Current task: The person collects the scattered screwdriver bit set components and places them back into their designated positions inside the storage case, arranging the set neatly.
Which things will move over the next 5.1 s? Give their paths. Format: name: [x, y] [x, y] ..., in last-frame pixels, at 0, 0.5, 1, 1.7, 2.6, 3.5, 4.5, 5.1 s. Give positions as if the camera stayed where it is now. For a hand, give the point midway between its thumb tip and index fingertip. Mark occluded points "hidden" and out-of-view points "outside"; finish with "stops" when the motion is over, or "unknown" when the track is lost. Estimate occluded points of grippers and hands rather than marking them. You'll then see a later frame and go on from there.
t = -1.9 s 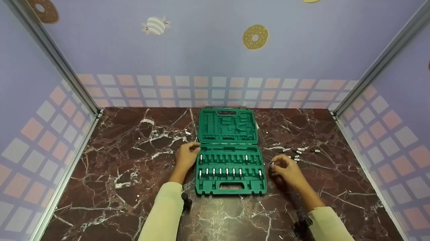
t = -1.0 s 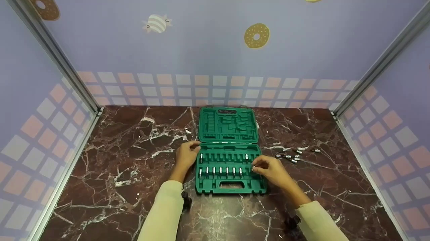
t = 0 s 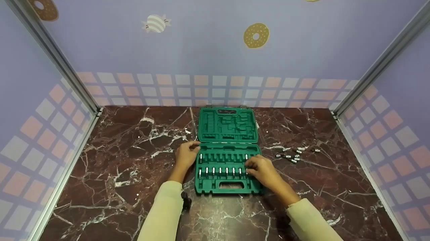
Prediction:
right hand: [243, 166] [243, 165] [243, 165] [244, 164] [270, 156] [288, 158] stops

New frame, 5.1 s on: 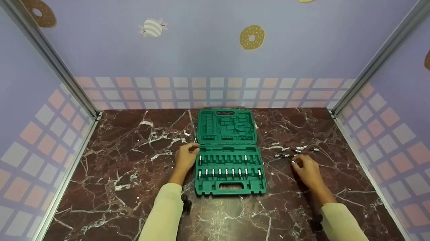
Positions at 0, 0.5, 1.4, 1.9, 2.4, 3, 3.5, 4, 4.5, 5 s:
chrome socket bit with dark tip: [293, 162] [288, 162] [267, 168] [258, 170] [253, 172] stops
right hand: [290, 158] [283, 159] [262, 166] [254, 167] [250, 168] [249, 165] [249, 165] [249, 165] [250, 164] [263, 160]

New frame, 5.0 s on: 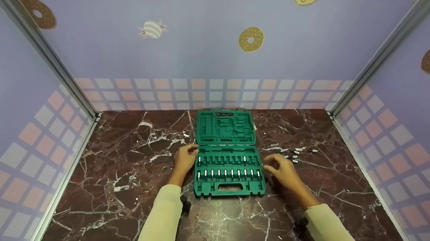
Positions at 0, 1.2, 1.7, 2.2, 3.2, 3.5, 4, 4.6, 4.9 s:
chrome socket bit with dark tip: [295, 161] [295, 161] [294, 161] [294, 162] [291, 162] [285, 163] [271, 161] [253, 155] [244, 154]
right hand: [262, 161] [289, 158] [292, 159] [291, 159] [287, 159] [280, 160] [268, 159] [248, 153] [239, 152]

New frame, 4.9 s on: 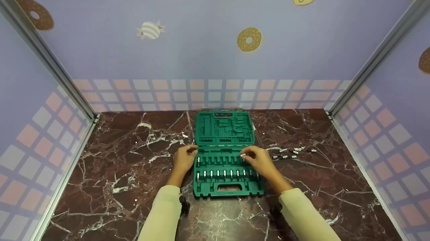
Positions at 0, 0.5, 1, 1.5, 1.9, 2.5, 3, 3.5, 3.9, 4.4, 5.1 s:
chrome socket bit with dark tip: [243, 155] [224, 156] [211, 156] [204, 160] stops
right hand: [238, 152] [220, 153] [207, 153] [201, 155] [200, 155] [201, 154] [201, 153] [204, 154] [213, 154] [231, 152] [261, 152]

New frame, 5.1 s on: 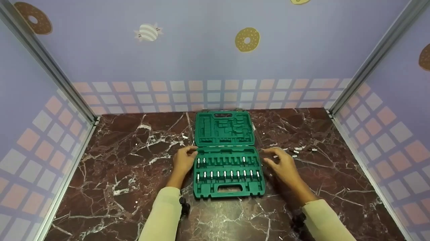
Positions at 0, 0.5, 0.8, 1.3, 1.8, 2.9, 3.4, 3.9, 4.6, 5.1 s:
chrome socket bit with dark tip: [294, 156] [294, 156] [294, 156] [294, 156] [294, 156] [294, 158] [291, 155] [277, 157] [250, 158] [233, 158]
right hand: [261, 153] [277, 154] [284, 154] [288, 154] [288, 154] [290, 155] [287, 152] [272, 154] [245, 156] [228, 156]

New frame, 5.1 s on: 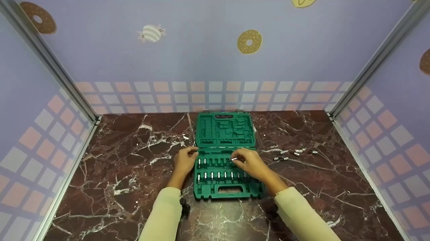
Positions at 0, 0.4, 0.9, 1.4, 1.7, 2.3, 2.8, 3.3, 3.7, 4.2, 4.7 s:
chrome socket bit with dark tip: [234, 159] [223, 158] [212, 160] stops
right hand: [229, 157] [219, 156] [209, 157] [207, 156] [207, 155] [207, 155] [207, 157] [207, 155] [208, 155] [209, 153] [218, 151]

